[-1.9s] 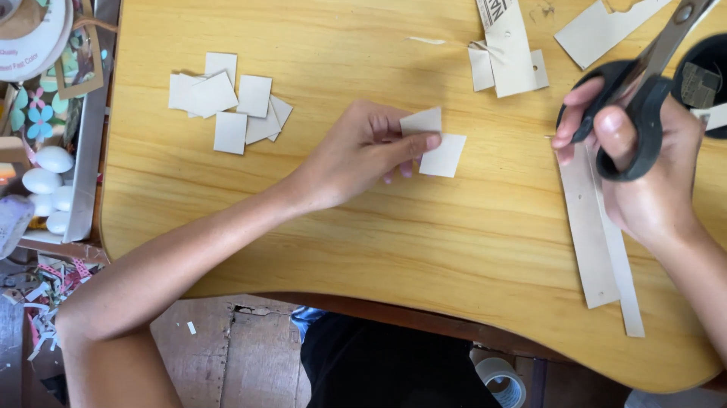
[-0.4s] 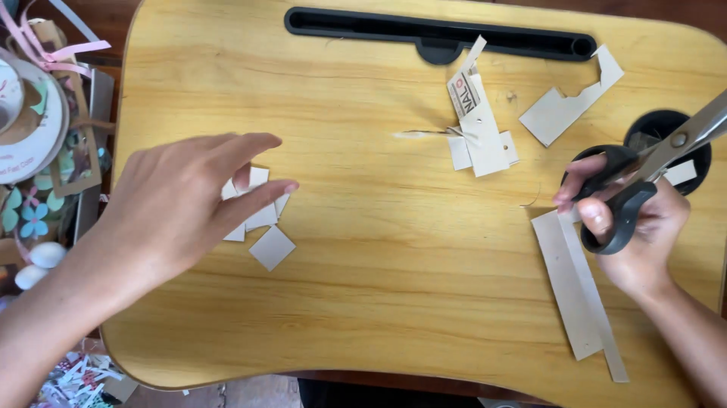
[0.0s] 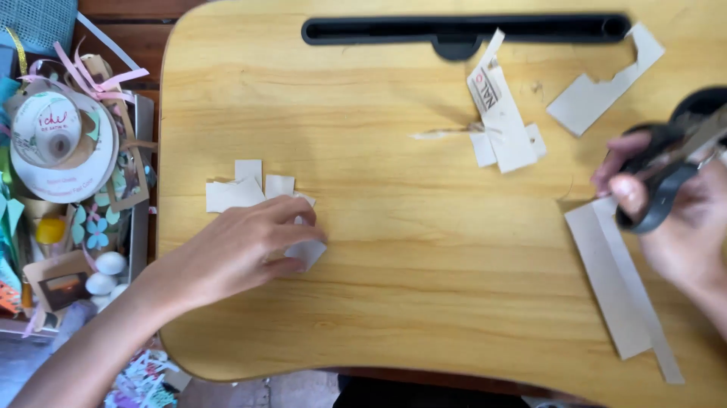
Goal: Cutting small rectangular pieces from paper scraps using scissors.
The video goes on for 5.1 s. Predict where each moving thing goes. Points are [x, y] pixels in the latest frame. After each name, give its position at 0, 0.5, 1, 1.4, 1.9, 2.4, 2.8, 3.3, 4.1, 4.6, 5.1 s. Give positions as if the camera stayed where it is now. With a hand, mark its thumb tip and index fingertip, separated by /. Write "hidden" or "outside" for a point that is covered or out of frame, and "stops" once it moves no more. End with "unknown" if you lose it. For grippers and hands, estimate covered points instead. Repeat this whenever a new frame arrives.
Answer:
black-handled scissors: [676, 164] [631, 148] [600, 99] [684, 49] [711, 72] [688, 88] [676, 96] [676, 96] [681, 95] [686, 94] [700, 73]
small cream card square: [307, 249] [332, 257] [433, 200] [534, 140] [566, 127] [568, 151] [561, 153] [559, 155] [558, 155] [561, 153] [566, 146]
card scrap printed with NAL: [501, 113] [501, 113] [513, 90] [557, 53] [571, 71] [567, 103] [565, 105] [566, 108] [570, 104] [574, 103] [569, 97]
left hand: [300, 269]/[320, 245] [341, 269]/[332, 264] [438, 202]/[438, 187] [536, 148]/[504, 130] [565, 139]/[561, 122] [559, 148]/[565, 133] [557, 153]/[562, 135] [556, 155]/[564, 138] [557, 149]/[562, 138] [565, 175]/[571, 162] [556, 160]/[561, 159]
right hand: [619, 179]/[617, 149] [569, 175]/[592, 162] [532, 128]/[556, 112] [572, 117]/[597, 96] [585, 134]/[609, 110] [580, 149]/[602, 137] [575, 151]/[595, 134] [574, 153]/[594, 137] [574, 156]/[584, 155] [573, 154]/[592, 144] [612, 120]/[599, 116]

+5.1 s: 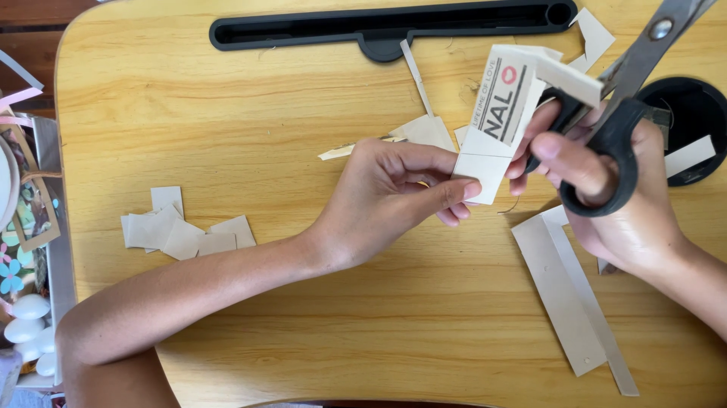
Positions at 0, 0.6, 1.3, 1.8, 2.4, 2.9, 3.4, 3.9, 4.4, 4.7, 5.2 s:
black-handled scissors: [622, 88] [610, 109] [609, 110] [621, 122] [538, 130] [515, 164] [513, 153] [509, 155] [512, 146] [522, 165] [564, 210]
small cream card square: [479, 178] [485, 178] [480, 178] [470, 162] [336, 15] [419, 93] [424, 96] [426, 99] [423, 97] [443, 120] [478, 185]
card scrap printed with NAL: [503, 105] [515, 102] [519, 103] [561, 107] [571, 76] [589, 23] [585, 31] [581, 40] [582, 42] [609, 57] [479, 151]
left hand: [474, 191]/[483, 186] [472, 181]/[486, 183] [478, 201]/[480, 187] [482, 192]/[476, 170] [347, 9]/[354, 53] [420, 121]/[413, 147] [425, 124]/[418, 156] [427, 122]/[410, 164] [426, 124]/[408, 167] [440, 149]/[438, 166] [477, 202]/[463, 219]
right hand: [533, 143]/[524, 134] [505, 168]/[516, 156] [502, 170]/[511, 167] [509, 168]/[512, 174] [486, 220]/[462, 152] [503, 247]/[476, 193] [507, 237]/[524, 212] [507, 242]/[515, 212] [524, 154]/[476, 190] [501, 246]/[484, 203] [538, 291]/[525, 265]

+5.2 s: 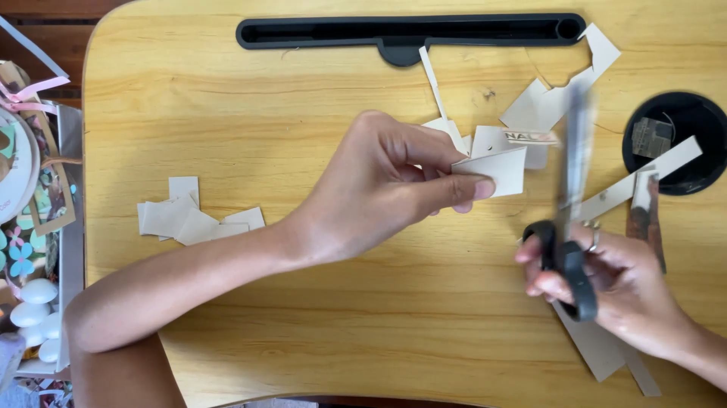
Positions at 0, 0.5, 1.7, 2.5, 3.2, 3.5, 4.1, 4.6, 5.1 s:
black-handled scissors: [569, 210] [567, 143] [613, 115] [502, 195] [504, 195] [505, 193] [511, 193] [509, 190] [526, 176]
small cream card square: [493, 173] [478, 232] [489, 163] [469, 123] [469, 126] [469, 124] [470, 122] [472, 125] [465, 93]
plain cream card rectangle: [493, 173] [478, 232] [492, 162] [473, 123] [472, 126] [472, 124] [473, 122] [475, 124] [470, 92]
left hand: [492, 189]/[477, 207] [480, 242]/[436, 257] [486, 170]/[467, 192] [467, 143]/[480, 146] [470, 145]/[462, 180] [468, 147]/[481, 160] [469, 143]/[483, 152] [470, 149]/[478, 167] [459, 105]/[459, 129]
right hand: [542, 287]/[530, 262] [501, 226]/[514, 213] [501, 181]/[533, 164] [494, 285]/[443, 199] [496, 286]/[444, 201] [501, 283]/[445, 201] [507, 283]/[449, 200] [504, 280]/[450, 198] [505, 263]/[463, 199]

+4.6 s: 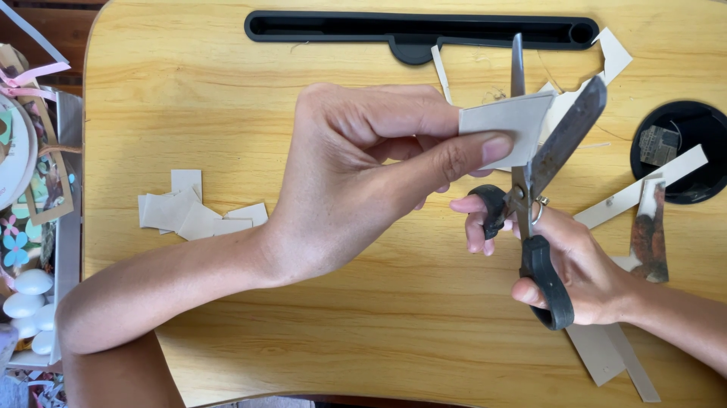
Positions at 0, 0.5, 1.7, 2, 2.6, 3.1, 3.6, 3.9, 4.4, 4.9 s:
black-handled scissors: [524, 196] [541, 183] [607, 163] [607, 162] [603, 158] [606, 161] [611, 163] [596, 163] [526, 215] [531, 214]
small cream card square: [502, 130] [494, 96] [517, 192] [518, 192] [515, 192] [514, 186] [520, 184] [512, 169] [507, 135] [513, 147]
plain cream card rectangle: [505, 129] [499, 96] [518, 192] [519, 192] [516, 192] [515, 186] [521, 184] [514, 169] [510, 135] [516, 147]
left hand: [500, 155]/[505, 174] [488, 109]/[484, 133] [507, 188]/[512, 191] [507, 186]/[513, 190] [504, 190]/[509, 190] [505, 185]/[506, 185] [511, 198]/[515, 179] [502, 184]/[508, 178] [501, 153]/[474, 193] [511, 168]/[491, 213]
right hand: [518, 287]/[461, 202] [518, 269]/[475, 203] [522, 206]/[523, 220] [521, 205]/[523, 222] [523, 199]/[532, 227] [521, 202]/[530, 212] [522, 203]/[526, 218] [519, 228]/[508, 203] [487, 296]/[466, 220] [492, 296]/[471, 220]

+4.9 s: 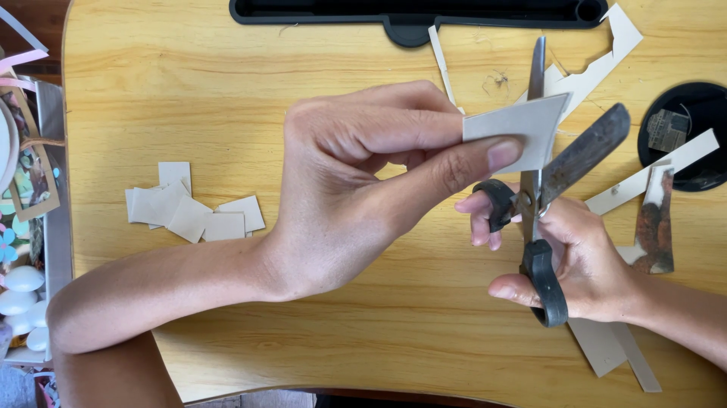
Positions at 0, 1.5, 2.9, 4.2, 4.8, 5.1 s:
black-handled scissors: [533, 204] [528, 206] [527, 195] [570, 193] [640, 202] [648, 179]
small cream card square: [513, 133] [516, 140] [514, 137] [512, 152] [513, 195] [515, 205]
plain cream card rectangle: [517, 133] [518, 140] [516, 135] [512, 152] [513, 195] [515, 205]
left hand: [512, 155]/[489, 205] [513, 158]/[510, 187] [501, 154]/[501, 164] [508, 176]/[520, 181] [516, 208]/[507, 225] [517, 218]/[481, 239]
right hand: [491, 289]/[469, 210] [500, 304]/[470, 222] [484, 284]/[500, 248] [509, 283]/[501, 224] [527, 212]/[542, 239] [542, 200]/[558, 219]

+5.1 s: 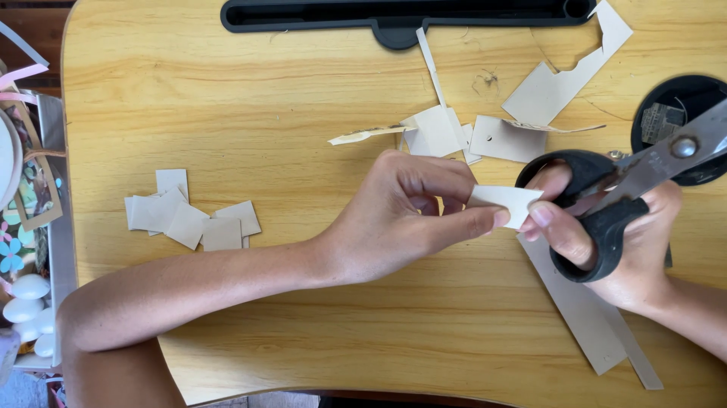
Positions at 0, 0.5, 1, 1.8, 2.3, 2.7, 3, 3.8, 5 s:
black-handled scissors: [636, 176] [609, 177] [581, 163] [527, 202] [527, 201] [530, 195] [540, 186] [616, 127] [627, 123]
small cream card square: [504, 205] [501, 188] [496, 166] [489, 168] [486, 166] [484, 163] [482, 154] [496, 182] [515, 156]
plain cream card rectangle: [504, 205] [501, 188] [496, 166] [489, 168] [486, 166] [484, 163] [482, 154] [492, 172] [487, 130]
left hand: [503, 218]/[469, 239] [500, 201]/[487, 227] [497, 185]/[510, 179] [489, 186]/[502, 191] [484, 181]/[499, 191] [485, 179]/[494, 189] [481, 173]/[487, 162] [496, 195]/[502, 201] [480, 139]/[479, 164]
right hand: [532, 199]/[550, 217] [512, 213]/[541, 233] [508, 268]/[497, 221] [502, 290]/[467, 222] [497, 279]/[470, 221] [487, 268]/[478, 226] [494, 265]/[480, 222] [541, 188]/[526, 173] [533, 165]/[542, 160]

